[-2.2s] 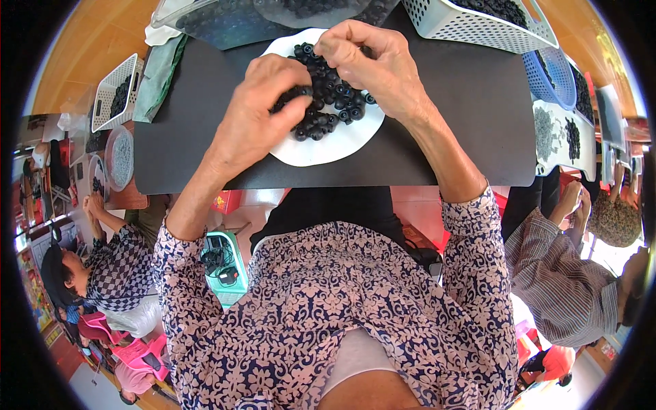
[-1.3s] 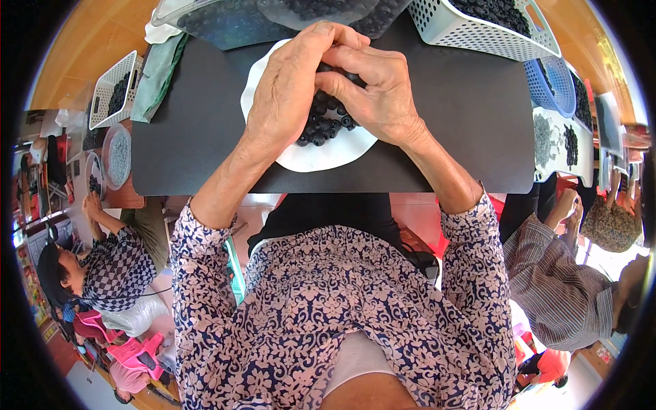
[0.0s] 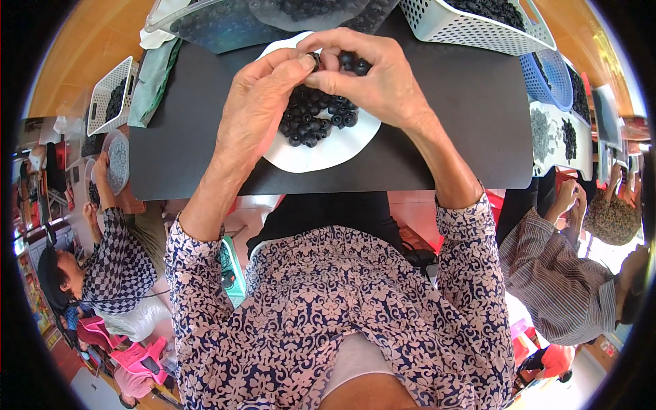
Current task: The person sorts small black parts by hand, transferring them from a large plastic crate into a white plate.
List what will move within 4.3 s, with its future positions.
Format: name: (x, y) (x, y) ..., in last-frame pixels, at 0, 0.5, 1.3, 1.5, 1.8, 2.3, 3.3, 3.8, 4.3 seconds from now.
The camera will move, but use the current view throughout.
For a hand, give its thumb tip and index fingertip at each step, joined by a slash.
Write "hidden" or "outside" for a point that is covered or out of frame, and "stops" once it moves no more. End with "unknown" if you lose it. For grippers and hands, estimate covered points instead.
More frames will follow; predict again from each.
handful of small black parts: (354, 64) (348, 76) (385, 54) (376, 54) (371, 54) (349, 72) (351, 66) (346, 79) (339, 84)
small black round part: hidden hidden hidden hidden (301, 61) (313, 65) (315, 54) (313, 64) (306, 75)
left hand: (302, 61)/(317, 59) (302, 16)/(345, 37) (340, 128)/(357, 106) (339, 122)/(350, 100) (287, 54)/(309, 60) (296, 53)/(324, 66) (298, 46)/(319, 52) (303, 15)/(349, 31) (286, 24)/(338, 38)
right hand: (313, 82)/(304, 54) (308, 85)/(303, 58) (375, 21)/(358, 44) (362, 19)/(349, 43) (325, 54)/(319, 41) (309, 85)/(302, 55) (313, 74)/(312, 47) (310, 81)/(305, 55) (304, 97)/(296, 64)

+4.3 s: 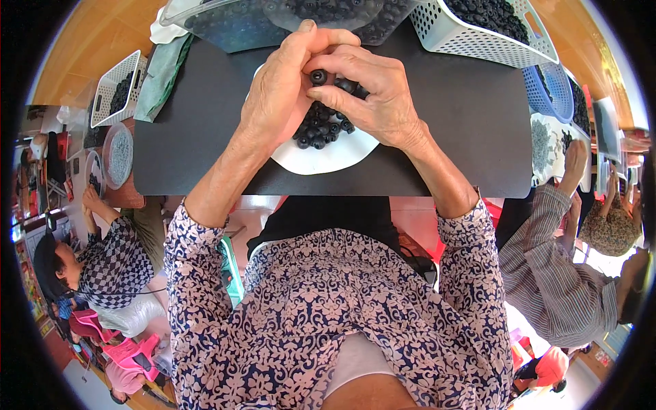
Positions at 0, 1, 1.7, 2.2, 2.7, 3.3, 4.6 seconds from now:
small black round part: hidden hidden hidden (362, 92) (338, 91) (331, 95) (340, 97)
left hand: (304, 26)/(351, 43) (266, 85)/(299, 78) (287, 97)/(308, 88) (319, 122)/(335, 118) (327, 105)/(329, 86) (321, 100)/(324, 89) (308, 86)/(331, 98)
right hand: (316, 98)/(310, 66) outside (381, 90)/(378, 79) (363, 98)/(355, 83) (341, 100)/(332, 81) (340, 101)/(330, 89) (332, 111)/(332, 85)

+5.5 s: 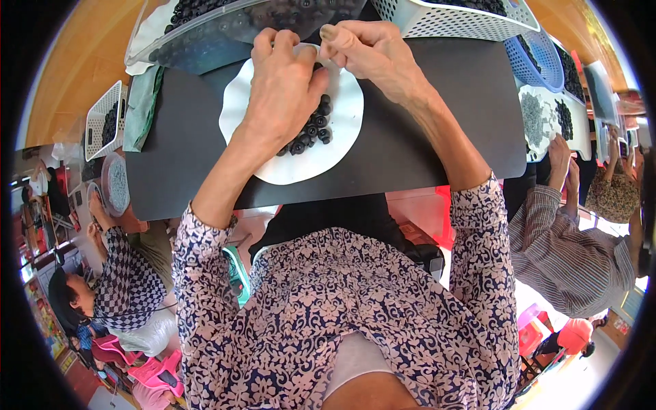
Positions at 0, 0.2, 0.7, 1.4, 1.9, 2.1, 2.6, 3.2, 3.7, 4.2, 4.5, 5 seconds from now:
small black round part: (357, 60) (369, 51) (363, 59) (357, 72) (352, 79) (353, 81) hidden hidden hidden hidden hidden hidden
small black round part: hidden hidden hidden hidden hidden hidden hidden hidden (286, 99) (298, 89) (300, 93) hidden
left hand: (318, 74)/(313, 60) (314, 78)/(309, 63) (273, 74)/(275, 67) (295, 95)/(286, 79) (290, 72)/(310, 73) (295, 73)/(312, 77) (260, 96)/(286, 95) (262, 110)/(259, 90) (270, 96)/(290, 91) (282, 84)/(305, 81) (268, 69)/(293, 67) (320, 45)/(346, 57)
right hand: (333, 32)/(333, 59) (327, 49)/(328, 57) (322, 66)/(317, 57) (318, 77)/(317, 69) (309, 95)/(292, 66) (309, 101)/(296, 73) (305, 100)/(297, 77) (330, 55)/(313, 65) (305, 109)/(287, 74) (298, 110)/(286, 79) (301, 114)/(289, 85) (305, 102)/(302, 87)

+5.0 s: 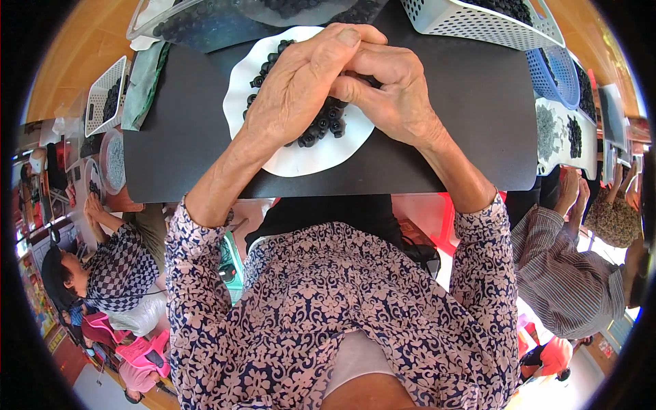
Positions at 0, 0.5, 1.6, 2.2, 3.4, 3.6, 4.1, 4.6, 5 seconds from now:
handful of small black parts: (365, 79) (378, 82) (358, 89) hidden (362, 76) (359, 75) (362, 72) (401, 57) (388, 61)
left hand: (348, 33)/(371, 48) (283, 87)/(289, 66) (294, 28)/(322, 36) (313, 24)/(333, 28) (300, 53)/(323, 56) (304, 25)/(336, 41) (341, 22)/(373, 44) (320, 65)/(327, 51) (323, 72)/(328, 55)
right hand: (323, 92)/(320, 75) (358, 49)/(353, 78) (312, 103)/(308, 73) (341, 61)/(335, 56) (317, 92)/(317, 63) (316, 96)/(316, 70) (327, 82)/(326, 58) (396, 3)/(381, 39) (363, 33)/(357, 51)

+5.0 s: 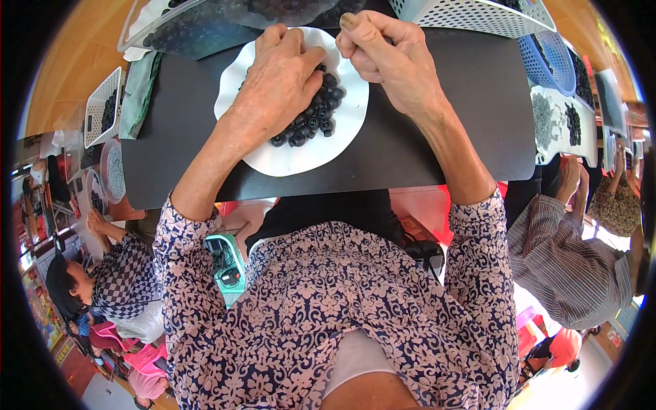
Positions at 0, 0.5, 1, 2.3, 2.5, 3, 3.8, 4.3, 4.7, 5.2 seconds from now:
handful of small black parts: (374, 56) (361, 62) (351, 76) (380, 54) (379, 54) (378, 53) (377, 55) (376, 57) (380, 42) (353, 72)
small black round part: hidden hidden hidden hidden hidden hidden hidden hidden (297, 48) (319, 62)
left hand: (313, 72)/(317, 55) (303, 51)/(323, 56) (328, 20)/(358, 31) (329, 100)/(331, 77) (320, 100)/(320, 78) (278, 65)/(282, 46) (287, 70)/(286, 53) (277, 71)/(271, 57) (291, 59)/(296, 56) (297, 59)/(319, 66)
right hand: (348, 30)/(343, 49) (315, 74)/(314, 43) (310, 80)/(313, 52) (366, 13)/(348, 46) (362, 13)/(346, 48) (365, 12)/(348, 45) (362, 12)/(346, 49) (358, 20)/(351, 53) (334, 45)/(328, 25) (311, 80)/(307, 54)

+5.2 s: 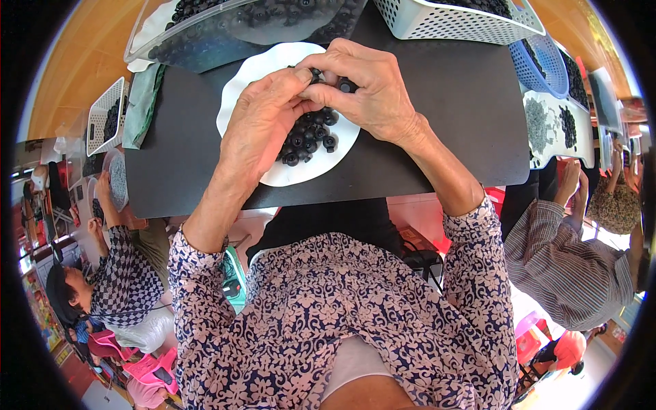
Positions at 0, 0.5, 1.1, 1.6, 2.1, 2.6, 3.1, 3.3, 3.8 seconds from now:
handful of small black parts: (347, 85) (344, 87) (373, 55) (364, 56) (356, 65) (352, 76) (346, 88) (348, 87) (351, 85)
small black round part: hidden hidden hidden hidden (309, 63) (312, 77) (311, 79) (315, 76) (315, 75)
left hand: (294, 74)/(315, 80) (324, 45)/(344, 54) (327, 77)/(330, 80) (325, 66)/(332, 64) (296, 64)/(315, 63) (297, 76)/(316, 81) (287, 28)/(331, 41) (301, 30)/(346, 49) (251, 64)/(293, 56)
right hand: (308, 93)/(304, 69) (312, 91)/(316, 76) (347, 39)/(326, 51) (328, 51)/(324, 54) (317, 71)/(313, 56) (313, 92)/(305, 67) (305, 95)/(303, 73) (308, 93)/(305, 70) (312, 91)/(307, 70)

